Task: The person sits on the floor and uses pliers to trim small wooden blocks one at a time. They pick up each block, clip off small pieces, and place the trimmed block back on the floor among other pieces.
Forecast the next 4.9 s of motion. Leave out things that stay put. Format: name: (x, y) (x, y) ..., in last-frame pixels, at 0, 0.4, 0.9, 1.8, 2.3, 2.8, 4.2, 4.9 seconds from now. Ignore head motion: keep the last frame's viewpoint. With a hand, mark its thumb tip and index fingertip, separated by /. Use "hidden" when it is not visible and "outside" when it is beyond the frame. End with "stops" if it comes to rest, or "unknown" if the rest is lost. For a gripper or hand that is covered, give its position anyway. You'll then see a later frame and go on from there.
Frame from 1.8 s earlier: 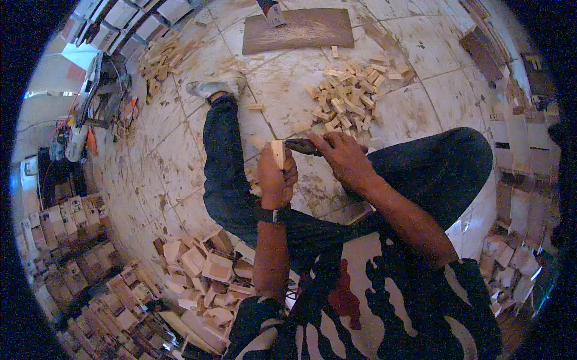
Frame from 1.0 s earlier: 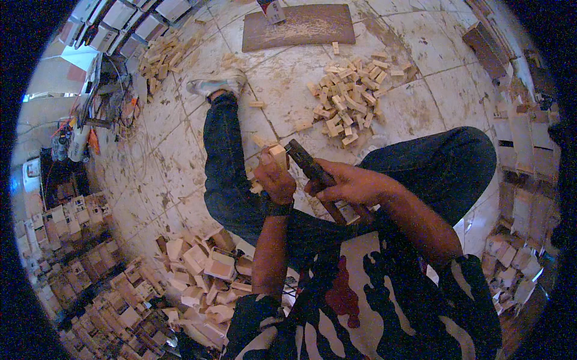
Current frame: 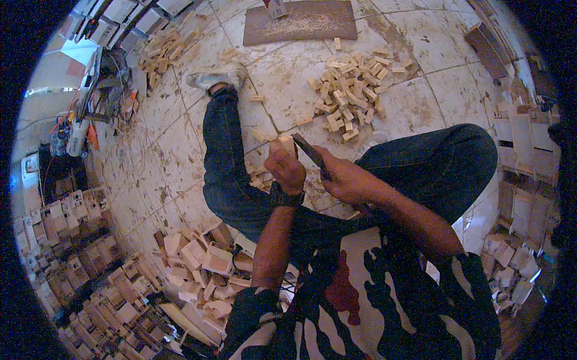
pliers with brown handles: (319, 162) (312, 151) (339, 133) (378, 111) (372, 119) (348, 136) (355, 127) (351, 141)
small wooden block: (287, 145) (287, 140) (291, 145) (339, 91) hidden hidden hidden hidden
small wooden block: (257, 99) (257, 99) (257, 99) (257, 99) (257, 99) hidden (308, 127) (301, 138)
left hand: (282, 149)/(280, 145) (287, 141)/(288, 149) (282, 137)/(297, 143) (345, 92)/(345, 96) (301, 104)/(297, 118) (267, 101)/(261, 106) (309, 128)/(302, 124) (288, 134)/(309, 128)
right hand: (326, 179)/(312, 152) (329, 169)/(321, 143) (334, 151)/(339, 122) (364, 112)/(371, 101) (358, 119)/(363, 108) (336, 140)/(342, 132) (337, 123)/(342, 122) (332, 151)/(337, 138)

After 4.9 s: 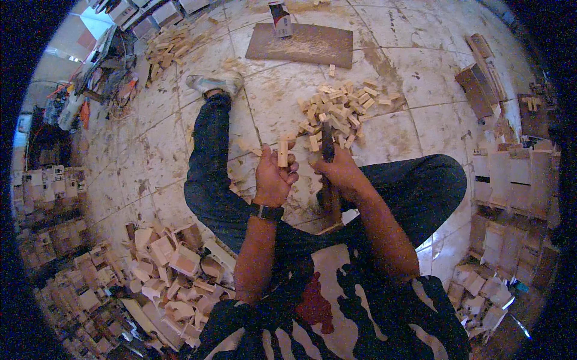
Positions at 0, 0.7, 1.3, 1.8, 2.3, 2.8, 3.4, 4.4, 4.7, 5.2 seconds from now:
pliers with brown handles: (328, 160) (298, 183) (297, 170) (295, 164) (298, 182) (296, 178) (295, 176) (328, 144) (354, 131) (342, 134)
small wooden block: (283, 152) (262, 153) (264, 150) (263, 154) (261, 155) (267, 155) (268, 155) (267, 157) (306, 108) (323, 69)
left hand: (271, 146)/(291, 144) (250, 147)/(265, 144) (268, 146)/(270, 153) (267, 150)/(265, 157) (251, 149)/(268, 152) (259, 150)/(269, 158) (259, 149)/(269, 156) (261, 148)/(274, 150) (306, 124)/(309, 122) (252, 171)/(246, 171)
right hand: (310, 167)/(316, 156) (305, 201)/(288, 171) (302, 190)/(296, 163) (305, 174)/(295, 152) (299, 199)/(285, 176) (298, 198)/(284, 171) (299, 198)/(284, 165) (326, 165)/(327, 132) (344, 151)/(349, 121) (334, 153)/(339, 124)

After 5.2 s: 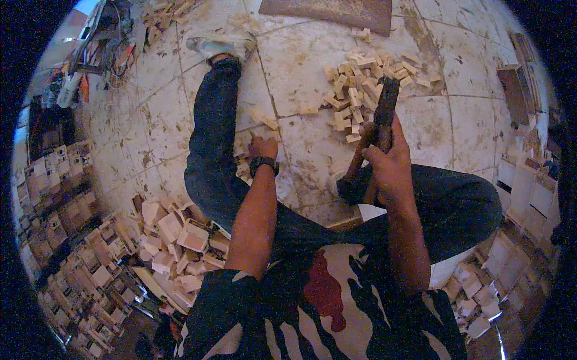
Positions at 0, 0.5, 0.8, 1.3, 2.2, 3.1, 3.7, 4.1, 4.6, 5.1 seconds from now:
pliers with brown handles: (380, 128) (374, 128) (368, 130) (340, 144) (319, 164) (323, 160) (318, 172) (319, 172) (318, 163) (321, 171)
small wooden block: hidden hidden hidden (270, 122) (283, 134) (282, 135) (285, 135) (285, 133) (287, 136) (288, 130)
left hand: (265, 139)/(258, 138) (243, 150)/(233, 143) (238, 146)/(231, 146) (257, 115)/(274, 118) (272, 132)/(285, 129) (273, 127)/(288, 141) (281, 136)/(286, 143) (285, 134)/(289, 142) (275, 128)/(289, 139) (286, 131)/(285, 131)
right hand: (367, 151)/(376, 113) (362, 154)/(376, 113) (356, 155)/(372, 117) (339, 164)/(342, 121) (323, 187)/(314, 151) (315, 180)/(317, 147) (312, 191)/(305, 167) (315, 192)/(307, 166) (320, 188)/(311, 150) (316, 193)/(303, 159)

